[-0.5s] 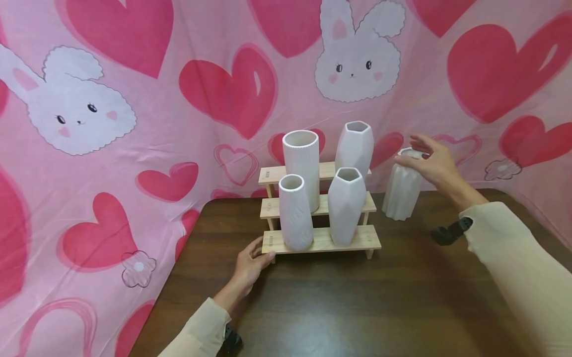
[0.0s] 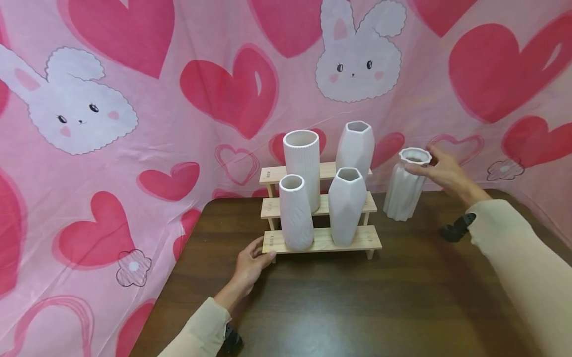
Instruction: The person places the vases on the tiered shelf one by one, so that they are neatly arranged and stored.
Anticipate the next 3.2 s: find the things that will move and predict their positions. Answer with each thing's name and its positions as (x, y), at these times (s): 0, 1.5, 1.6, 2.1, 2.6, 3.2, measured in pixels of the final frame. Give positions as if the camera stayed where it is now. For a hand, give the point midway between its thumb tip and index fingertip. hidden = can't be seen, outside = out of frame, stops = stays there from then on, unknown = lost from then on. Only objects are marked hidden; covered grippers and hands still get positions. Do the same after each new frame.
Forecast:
white ribbed vase with scalloped rim: (405, 185) (407, 180) (409, 176) (416, 154) (404, 133) hidden
right hand: (415, 159) (418, 151) (420, 147) (435, 118) (425, 93) unknown

